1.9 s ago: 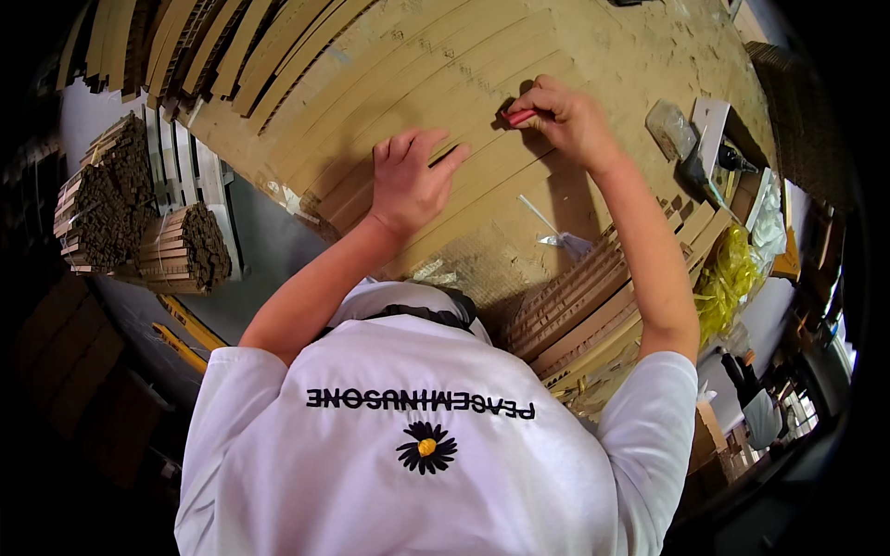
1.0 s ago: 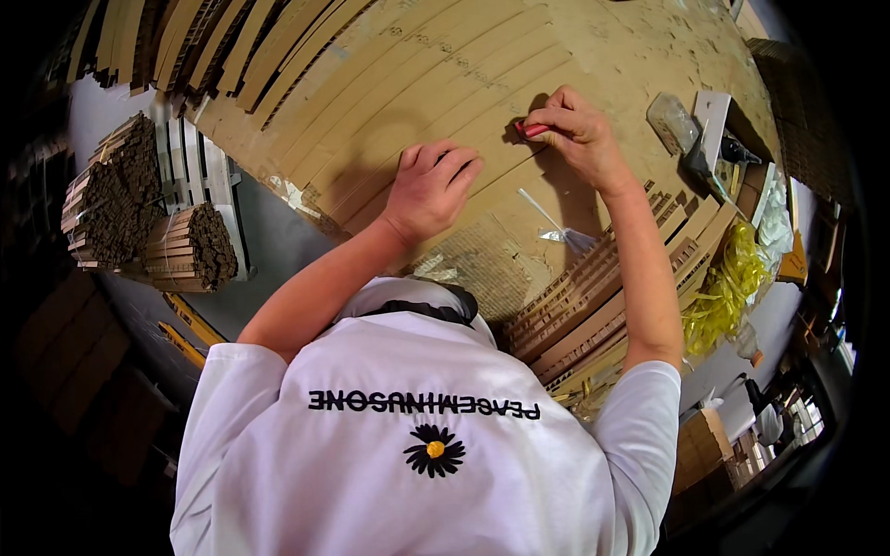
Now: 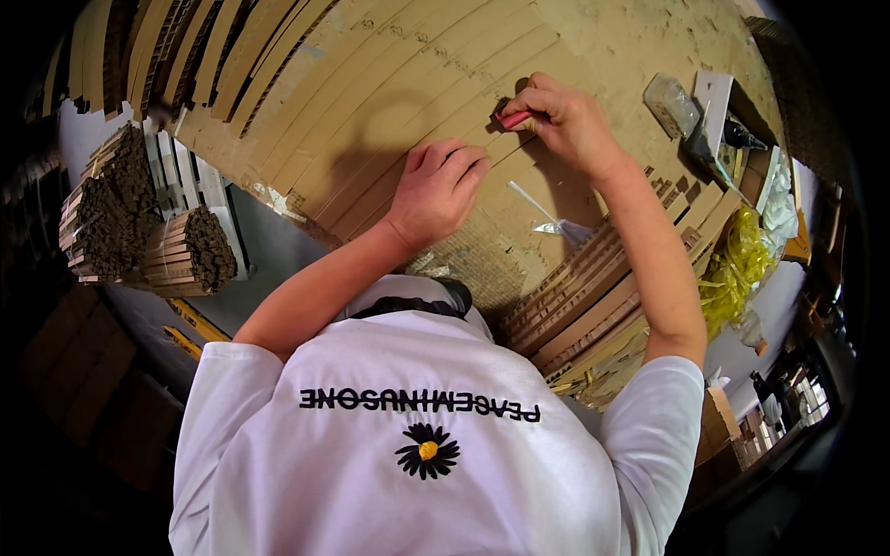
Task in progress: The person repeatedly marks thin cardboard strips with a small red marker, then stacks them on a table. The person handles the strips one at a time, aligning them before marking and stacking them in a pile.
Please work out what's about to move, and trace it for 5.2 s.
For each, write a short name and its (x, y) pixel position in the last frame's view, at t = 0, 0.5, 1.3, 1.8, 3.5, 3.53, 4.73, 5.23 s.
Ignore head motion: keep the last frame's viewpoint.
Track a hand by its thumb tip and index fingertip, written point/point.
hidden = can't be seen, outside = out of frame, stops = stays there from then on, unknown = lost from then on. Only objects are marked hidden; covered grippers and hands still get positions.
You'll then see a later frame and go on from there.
small red and black stamp: (510, 120) (576, 75) (528, 131) (528, 132) (548, 155) (546, 153) (587, 158) (587, 158)
batch of cardboard strips: (406, 111) (406, 111) (406, 111) (406, 111) (406, 111) (406, 111) (407, 86) (381, 106)
left hand: (470, 188)/(486, 166) (469, 184)/(487, 164) (469, 185)/(488, 164) (489, 211)/(508, 191) (489, 210)/(507, 191) (488, 210)/(507, 190) (334, 94)/(322, 63) (362, 119)/(378, 90)
right hand: (515, 122)/(511, 113) (574, 86)/(572, 75) (532, 139)/(530, 123) (538, 134)/(530, 124) (556, 153)/(547, 147) (556, 153)/(547, 147) (435, 183)/(465, 195) (418, 196)/(441, 178)

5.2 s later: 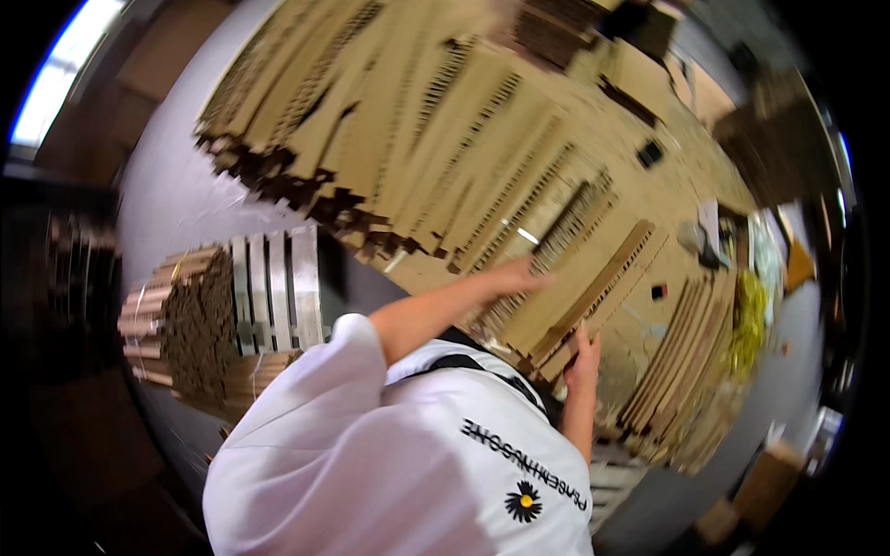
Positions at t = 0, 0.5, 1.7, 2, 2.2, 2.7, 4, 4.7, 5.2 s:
small red and black stamp: (659, 291) (659, 291) (659, 291) (659, 291) (659, 291) (659, 291) (656, 292) (655, 349) (654, 325)
batch of cardboard strips: (573, 278) (566, 240) (526, 197) stops
batch of cardboard strips: (672, 354) (672, 354) (687, 364) (687, 363) (699, 366) (591, 278) (593, 269) (615, 289) (616, 299)
left hand: (561, 286)/(547, 269) (562, 284)/(527, 242) (642, 336)/(631, 335) (673, 364)/(647, 365) (687, 370)/(667, 359) (570, 275)/(551, 238) (566, 280)/(563, 260) (609, 325)/(604, 313) (597, 317)/(594, 304)
right hand: (586, 332)/(588, 322) (564, 285)/(562, 277) (674, 377)/(702, 382) (668, 385)/(688, 385) (672, 389)/(687, 384) (594, 328)/(615, 319) (655, 282)/(653, 285) (661, 345)/(656, 345) (659, 323)/(653, 323)

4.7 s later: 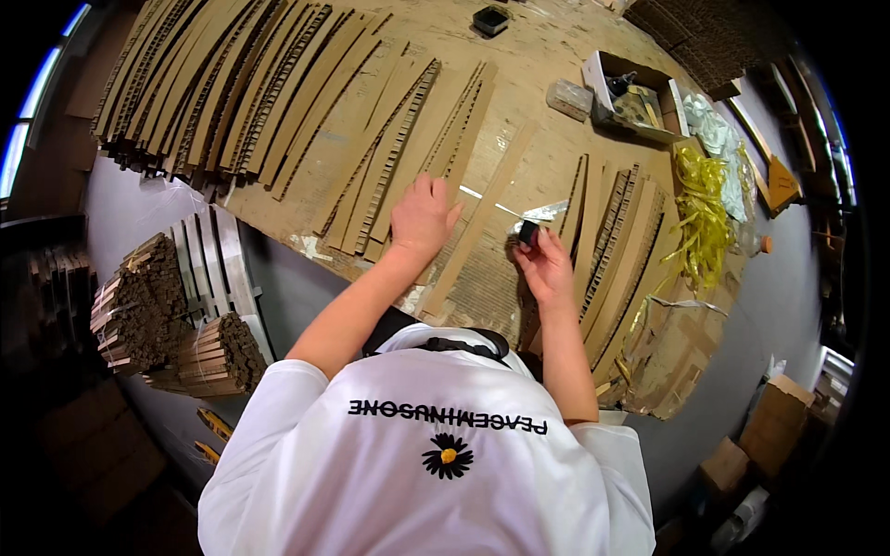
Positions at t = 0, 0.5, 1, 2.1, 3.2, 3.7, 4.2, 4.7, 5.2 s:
small red and black stamp: (528, 234) (511, 200) (498, 209) (518, 216) (492, 212) (495, 203) (498, 200) (499, 206) (556, 225)
thin honeycomb cardboard strip: (394, 156) (394, 156) (394, 156) (394, 156) (394, 156) (394, 156) (394, 156) (396, 156) (507, 208)
left hand: (457, 211)/(441, 197) (441, 206)/(430, 189) (430, 247)/(431, 214) (432, 226)/(428, 211) (438, 242)/(436, 219) (356, 165)/(342, 150) (343, 150)/(339, 136) (392, 175)/(380, 169) (490, 235)/(486, 231)
right hand: (544, 229)/(537, 231) (527, 199)/(521, 200) (514, 206)/(509, 206) (535, 215)/(531, 210) (507, 210)/(504, 208) (510, 200)/(507, 201) (513, 198)/(509, 200) (514, 203)/(511, 204) (570, 227)/(565, 226)

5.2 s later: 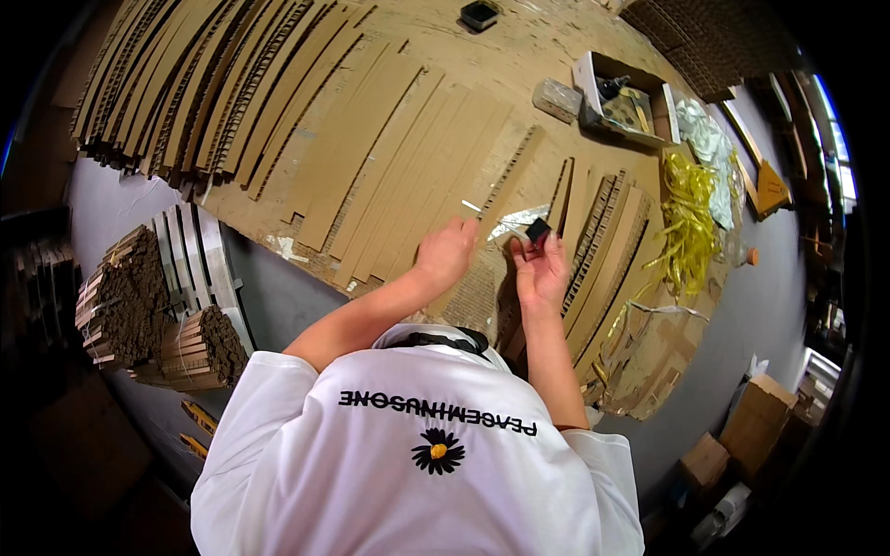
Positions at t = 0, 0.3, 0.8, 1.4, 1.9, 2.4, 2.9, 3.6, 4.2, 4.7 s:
small red and black stamp: (538, 232) (505, 227) (471, 209) (436, 24) (494, 68) (547, 98) (512, 193) (485, 62) (392, 48) (355, 102)
batch of cardboard strips: (400, 170) (400, 170) (400, 170) (391, 172) (413, 184) (403, 176) stops
left hand: (471, 240)/(466, 235) (435, 198)/(428, 187) (353, 129)/(330, 114) (315, 220)/(278, 212) (335, 254)/(303, 234) (398, 294)/(367, 264) (381, 267)/(343, 237) (342, 142)/(313, 126) (345, 154)/(324, 138) (350, 157)/(326, 138)
right hand: (552, 235)/(547, 233) (521, 227)/(515, 225) (489, 203)/(488, 202) (445, 14)/(436, 18) (500, 52)/(490, 58) (557, 95)/(545, 88) (524, 184)/(514, 186) (496, 55)/(483, 54) (395, 46)/(391, 42) (357, 106)/(354, 101)

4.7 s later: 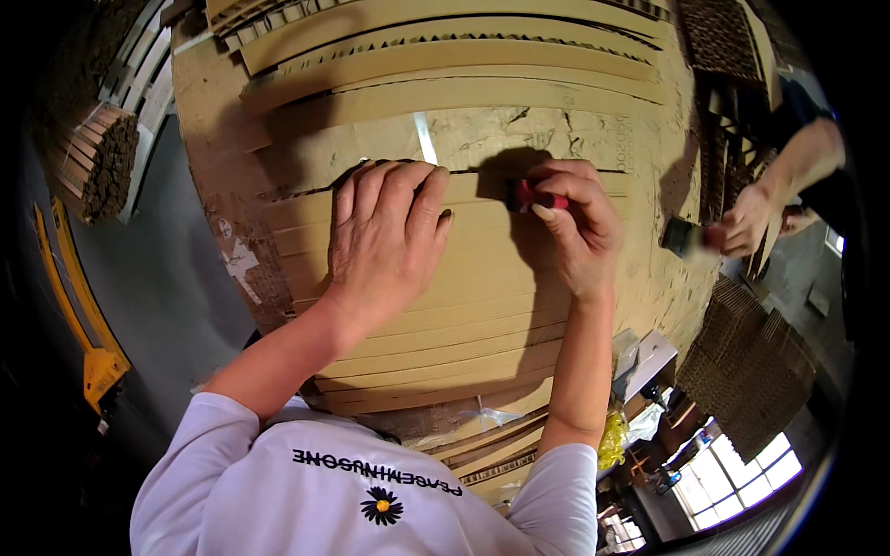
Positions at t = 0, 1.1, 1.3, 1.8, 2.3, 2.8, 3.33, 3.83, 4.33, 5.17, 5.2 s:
small red and black stamp: (537, 197) (515, 196) (516, 197) (515, 196) (656, 202) (531, 226) (525, 223) (520, 221) (549, 248) (524, 246) (525, 246)
left hand: (434, 222)/(442, 173) (436, 227)/(445, 174) (435, 226)/(444, 173) (434, 230)/(449, 202) stops
right hand: (532, 206)/(538, 192) (513, 205)/(517, 185) (510, 206)/(513, 184) (523, 200)/(512, 182) (612, 212)/(629, 196) (523, 236)/(531, 215) (515, 232)/(524, 211) (526, 227)/(516, 208) (539, 258)/(550, 237) (529, 252)/(523, 237) (529, 251)/(523, 236)

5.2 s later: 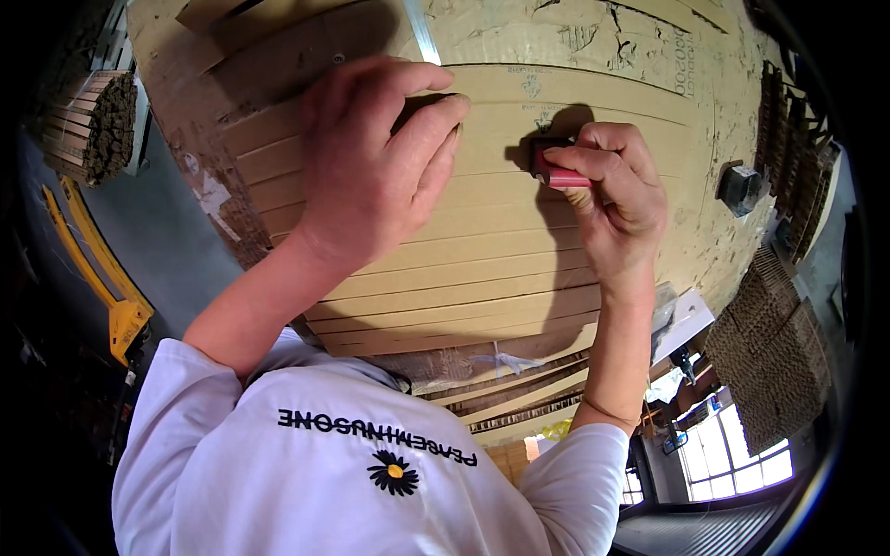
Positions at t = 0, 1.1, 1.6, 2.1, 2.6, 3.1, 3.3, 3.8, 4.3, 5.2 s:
small red and black stamp: (558, 167) (568, 204) (564, 196) (563, 192) (577, 239) (538, 228) (537, 227) (533, 222) (591, 253) (541, 246)
left hand: (435, 130)/(457, 104) (432, 125)/(454, 100) (434, 128)/(455, 100) (430, 128)/(455, 100) (398, 189)/(391, 121) (400, 192)/(392, 122) (397, 191)/(392, 120) (412, 187)/(407, 121) (407, 182)/(403, 121) (400, 185)/(395, 119)
right hand: (563, 174)/(556, 153) (561, 213)/(566, 193) (558, 202)/(563, 183) (565, 198)/(560, 182) (567, 249)/(581, 230) (529, 239)/(535, 221) (531, 233)/(536, 217) (552, 229)/(533, 214) (581, 258)/(596, 244) (546, 250)/(539, 237)

